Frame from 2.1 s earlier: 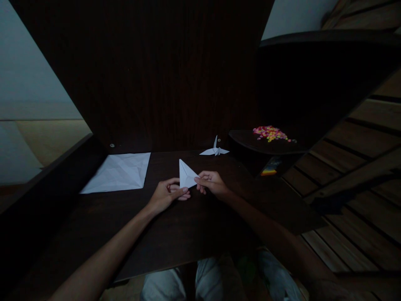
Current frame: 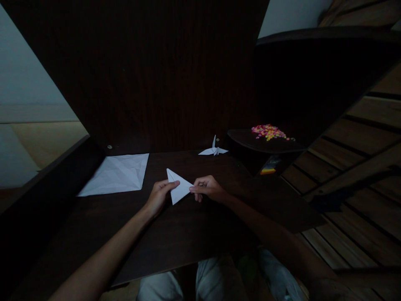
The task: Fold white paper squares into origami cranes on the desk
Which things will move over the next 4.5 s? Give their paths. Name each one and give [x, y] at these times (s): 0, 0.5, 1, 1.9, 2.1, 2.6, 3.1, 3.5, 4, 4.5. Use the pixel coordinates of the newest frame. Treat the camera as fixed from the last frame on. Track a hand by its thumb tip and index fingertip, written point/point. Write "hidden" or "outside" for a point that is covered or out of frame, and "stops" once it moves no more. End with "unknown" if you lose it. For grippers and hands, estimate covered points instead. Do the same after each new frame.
folded white origami paper: [179, 186] [181, 185] [183, 185] [188, 183] [191, 183] [186, 179] [183, 177] [183, 181] [182, 180] [186, 182]
left hand: [180, 183]/[181, 186] [181, 181]/[180, 183] [179, 181]/[175, 176] [185, 187]/[185, 178] [183, 183]/[185, 179] [178, 180]/[178, 180] [176, 177]/[174, 170] [176, 180]/[167, 167] [177, 180]/[167, 165] [177, 185]/[178, 177]
right hand: [190, 190]/[194, 194] [190, 188]/[191, 185] [194, 182]/[192, 174] [192, 181]/[193, 179] [193, 177]/[196, 182] [190, 187]/[191, 183] [190, 187]/[191, 186] [194, 188]/[194, 189] [195, 180]/[198, 182] [196, 178]/[197, 174]

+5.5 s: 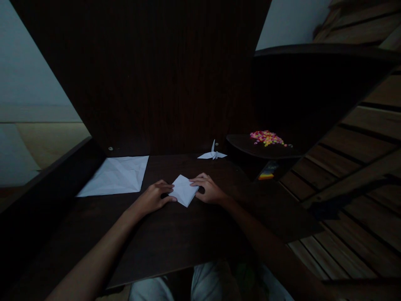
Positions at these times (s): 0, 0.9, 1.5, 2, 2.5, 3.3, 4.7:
folded white origami paper: [184, 191] [185, 191] [184, 193] [185, 197] [184, 194] [185, 199] [183, 198]
left hand: [176, 200]/[178, 193] [173, 192]/[178, 183] [173, 195]/[176, 177] [176, 190]/[177, 179] [175, 189]/[175, 179] [180, 187]/[176, 174] [174, 187]/[173, 190]
right hand: [195, 193]/[188, 188] [194, 192]/[188, 185] [192, 191]/[187, 185] [191, 187]/[190, 187] [191, 187]/[192, 187] [192, 183]/[200, 192] [192, 187]/[197, 192]

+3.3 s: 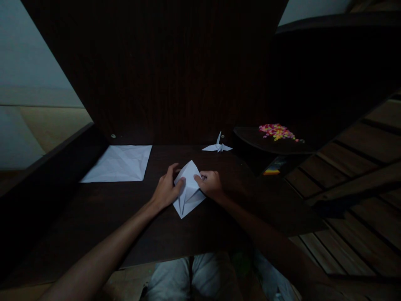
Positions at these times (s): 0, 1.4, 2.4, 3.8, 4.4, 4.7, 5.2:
folded white origami paper: [188, 190] [186, 189] [193, 192] [194, 200] [194, 200] [194, 199] [192, 196]
left hand: [183, 178]/[179, 165] [177, 178]/[176, 181] [187, 189]/[189, 184] [187, 189]/[188, 182] [186, 188]/[187, 180] [186, 187]/[186, 180] [187, 193]/[186, 176]
right hand: [195, 175]/[203, 184] [195, 178]/[200, 184] [196, 175]/[196, 178] [195, 183]/[187, 183] [192, 186]/[187, 185] [194, 187]/[184, 182] [192, 196]/[186, 179]

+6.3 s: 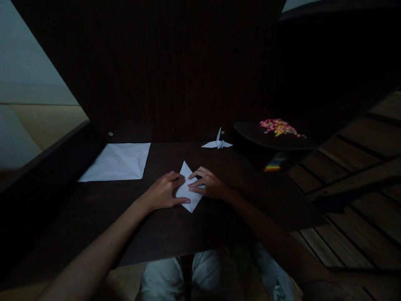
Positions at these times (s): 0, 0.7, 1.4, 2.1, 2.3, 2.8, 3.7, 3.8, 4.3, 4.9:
left hand: [189, 202]/[189, 184] [188, 201]/[190, 174] [190, 201]/[188, 172] [190, 200]/[190, 174] [190, 201]/[190, 175] [190, 200]/[192, 176] [191, 201]/[191, 176] [191, 201]/[191, 176] [192, 200]/[191, 175] [191, 199]/[187, 167]
right hand: [190, 191]/[188, 189] [193, 207]/[189, 189] [193, 213]/[190, 189] [195, 207]/[189, 189] [194, 207]/[189, 189] [190, 207]/[190, 190] [190, 212]/[189, 190] [190, 212]/[189, 190] [186, 213]/[188, 188] [185, 205]/[186, 174]

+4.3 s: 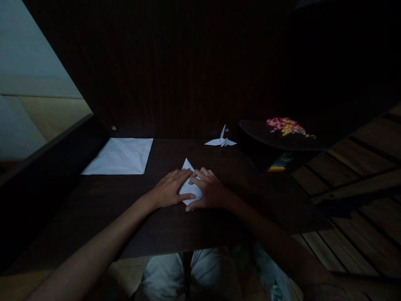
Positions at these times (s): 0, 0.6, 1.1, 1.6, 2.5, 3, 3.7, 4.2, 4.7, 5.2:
left hand: [193, 197]/[193, 172] [192, 197]/[189, 164] [191, 195]/[183, 159] [192, 196]/[185, 159] [188, 187]/[187, 169] [185, 182]/[183, 181] [186, 182]/[181, 185] stops
right hand: [187, 210]/[190, 185] [186, 202]/[188, 171] [196, 179]/[199, 158] [196, 177]/[203, 158] [195, 180]/[194, 164] [194, 182]/[193, 167] [190, 184]/[201, 184] stops

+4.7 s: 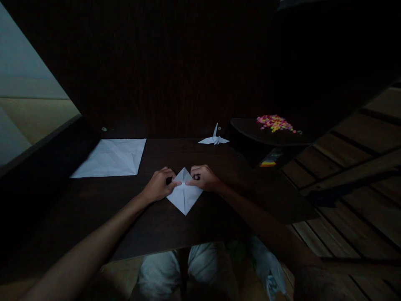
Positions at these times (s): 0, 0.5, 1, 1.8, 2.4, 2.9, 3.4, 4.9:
folded white origami paper: [184, 191] [184, 192] [183, 191] [182, 196] [185, 195] [186, 195] [184, 201] [184, 209]
left hand: [179, 182]/[174, 185] [180, 183]/[173, 185] [181, 182]/[179, 184] [182, 180]/[178, 186] [183, 181]/[182, 182] [185, 179]/[183, 183] [186, 182]/[183, 185] [189, 189]/[185, 192]
right hand: [186, 183]/[196, 183] [186, 183]/[195, 183] [185, 184]/[194, 183] [183, 180]/[187, 183] [183, 178]/[186, 180] [183, 178]/[185, 179] [185, 178]/[184, 180] [186, 180]/[187, 181]

